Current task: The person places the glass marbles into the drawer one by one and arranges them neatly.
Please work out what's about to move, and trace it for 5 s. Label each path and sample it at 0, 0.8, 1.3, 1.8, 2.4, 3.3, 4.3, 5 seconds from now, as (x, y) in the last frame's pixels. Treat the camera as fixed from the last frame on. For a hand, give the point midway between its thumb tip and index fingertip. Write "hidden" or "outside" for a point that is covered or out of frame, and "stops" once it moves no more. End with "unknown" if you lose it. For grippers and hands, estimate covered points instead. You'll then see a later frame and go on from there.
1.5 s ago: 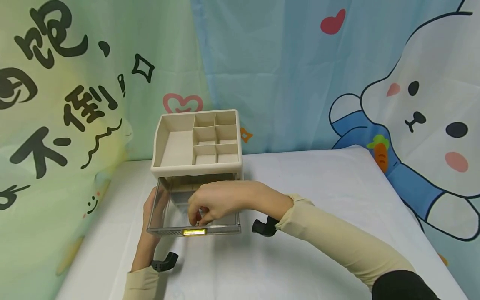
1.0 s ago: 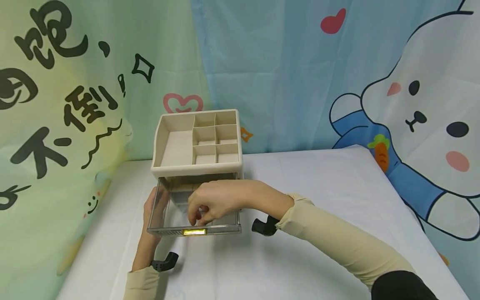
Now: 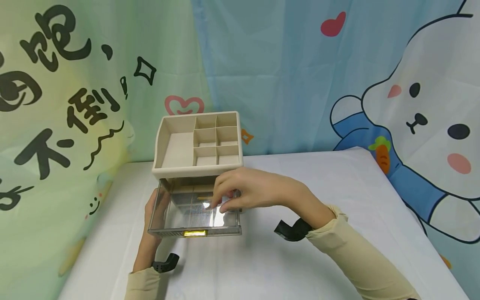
left hand: (179, 187) (178, 186) (179, 186) (179, 186) (179, 187) (179, 187) (182, 198) (186, 199)
right hand: (224, 210) (272, 190) (292, 192) (302, 200) (311, 203) (313, 210) stops

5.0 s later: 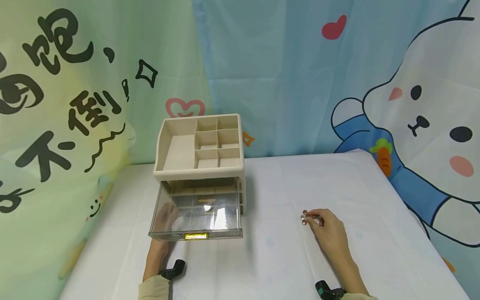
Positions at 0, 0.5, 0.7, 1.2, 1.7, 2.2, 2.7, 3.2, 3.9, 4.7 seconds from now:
glass marble: (307, 217) (305, 214) (303, 211) (298, 208) (294, 202) (284, 196) (272, 194) (261, 194) (243, 191) (221, 200)
right hand: (312, 215) (311, 210) (309, 209) (304, 208) (299, 202) (289, 197) (278, 195) (268, 196) (251, 193) (229, 201)

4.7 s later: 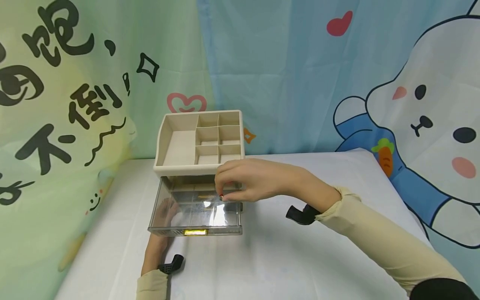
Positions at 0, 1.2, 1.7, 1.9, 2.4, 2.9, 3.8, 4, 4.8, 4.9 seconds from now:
glass marble: (221, 197) (199, 222) (195, 225) (196, 225) (195, 225) hidden hidden hidden hidden hidden
right hand: (230, 198) (207, 221) (204, 224) (204, 224) (203, 224) (204, 224) (221, 214) (234, 210) (271, 204) (274, 203)

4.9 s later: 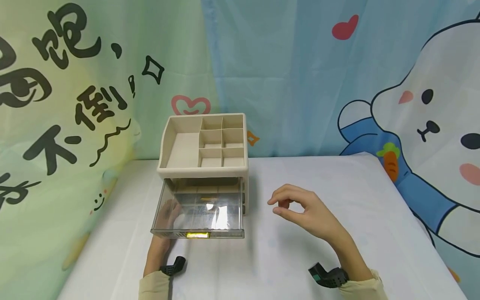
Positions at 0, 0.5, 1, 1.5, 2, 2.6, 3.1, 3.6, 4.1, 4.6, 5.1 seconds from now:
amber glass marble: (307, 224) (307, 224) (307, 224) (307, 224) (307, 224) (307, 224) (306, 224) (306, 223) (305, 221) (303, 216) (298, 208)
right hand: (277, 206) (294, 204) (308, 209) (314, 213) (312, 220) (310, 223) (310, 223) (309, 223) (309, 221) (307, 215) (302, 207)

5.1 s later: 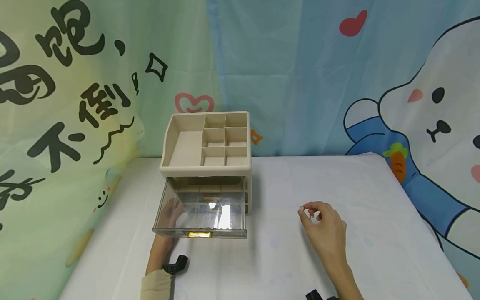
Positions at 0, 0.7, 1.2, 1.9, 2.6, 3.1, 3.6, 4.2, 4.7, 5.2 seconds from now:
amber glass marble: (301, 208) (289, 192) (277, 183) (253, 179) (230, 194) (214, 202) (209, 209) (210, 208) (210, 209) (210, 217)
right hand: (306, 208) (294, 193) (282, 185) (258, 181) (238, 196) (223, 204) (217, 210) stops

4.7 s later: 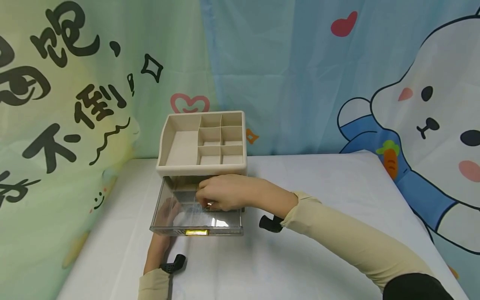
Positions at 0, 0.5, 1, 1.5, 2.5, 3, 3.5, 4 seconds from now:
amber glass marble: (207, 208) (206, 215) (215, 223) stops
right hand: (215, 207) (213, 207) (215, 207) (221, 204) (245, 203) (267, 200) (281, 200) (296, 197)

